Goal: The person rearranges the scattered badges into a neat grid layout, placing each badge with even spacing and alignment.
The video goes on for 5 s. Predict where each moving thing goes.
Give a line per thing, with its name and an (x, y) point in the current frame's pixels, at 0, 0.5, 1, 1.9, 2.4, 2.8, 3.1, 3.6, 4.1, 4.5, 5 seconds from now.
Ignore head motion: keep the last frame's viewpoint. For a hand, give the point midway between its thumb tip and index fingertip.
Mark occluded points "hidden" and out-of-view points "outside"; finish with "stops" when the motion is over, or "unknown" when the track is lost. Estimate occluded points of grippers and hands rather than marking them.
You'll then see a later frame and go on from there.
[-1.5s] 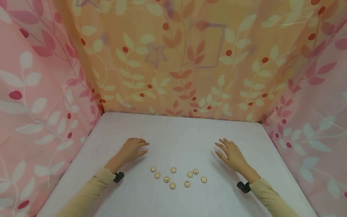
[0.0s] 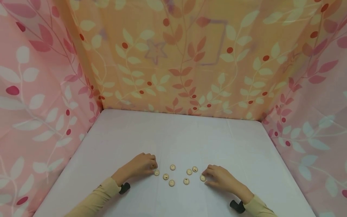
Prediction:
round cream badge: (153, 166) (153, 167) (153, 166) (154, 162) (156, 153) (157, 147) (159, 143) (162, 138) (162, 135) stops
left hand: (154, 171) (154, 173) (153, 169) (153, 164) (156, 154) (157, 149) (158, 145) (161, 138) stops

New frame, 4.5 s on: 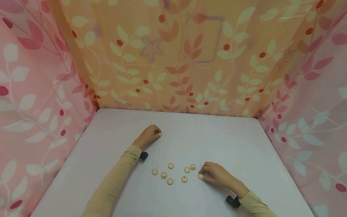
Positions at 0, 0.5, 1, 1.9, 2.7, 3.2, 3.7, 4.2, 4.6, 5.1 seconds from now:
round cream badge: (155, 172) (155, 172) (155, 172) (155, 172) (155, 172) (154, 172) (154, 170) (153, 162) (152, 157) (151, 150)
left hand: (159, 135) (159, 136) (159, 142) (156, 157) (155, 174) (154, 175) (154, 173) (152, 165) (152, 158) (152, 151)

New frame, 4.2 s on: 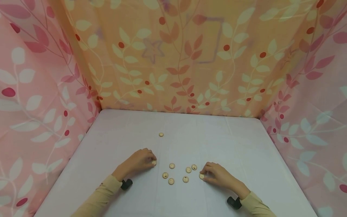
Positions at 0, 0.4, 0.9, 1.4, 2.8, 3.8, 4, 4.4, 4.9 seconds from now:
round cream badge: (154, 162) (153, 157) (153, 150) (152, 143) (151, 134) stops
left hand: (154, 164) (153, 158) (153, 151) (152, 144) (152, 134) (151, 136) (151, 137) (151, 140) (152, 146)

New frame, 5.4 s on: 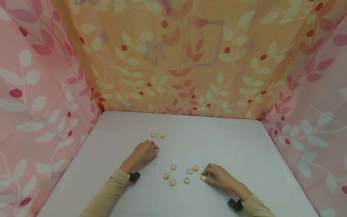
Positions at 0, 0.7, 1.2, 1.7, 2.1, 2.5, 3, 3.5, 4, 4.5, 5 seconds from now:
round cream badge with dark mark: (166, 177) (166, 177) (166, 177) (167, 177) (167, 177) (166, 176) (162, 169) (157, 160) (149, 148) (145, 141) (142, 136)
left hand: (157, 153) (163, 165) (167, 175) (168, 178) (167, 179) (166, 178) (161, 171) (156, 162) (149, 150) (145, 143) (141, 137)

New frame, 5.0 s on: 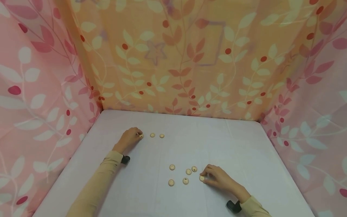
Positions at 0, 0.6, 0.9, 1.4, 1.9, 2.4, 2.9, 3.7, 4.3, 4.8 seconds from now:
left hand: (140, 136) (140, 135) (139, 135) (140, 136) (141, 136) (142, 135) (144, 138) (154, 152) (165, 161) (171, 168)

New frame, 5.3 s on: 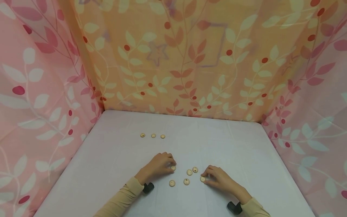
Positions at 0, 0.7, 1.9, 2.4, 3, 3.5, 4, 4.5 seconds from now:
round cream badge: (173, 168) (172, 167) (163, 152) (162, 148) (162, 146) (161, 146) (162, 147) hidden
left hand: (174, 170) (173, 170) (164, 154) (162, 149) (162, 147) (162, 147) (162, 149) (165, 155)

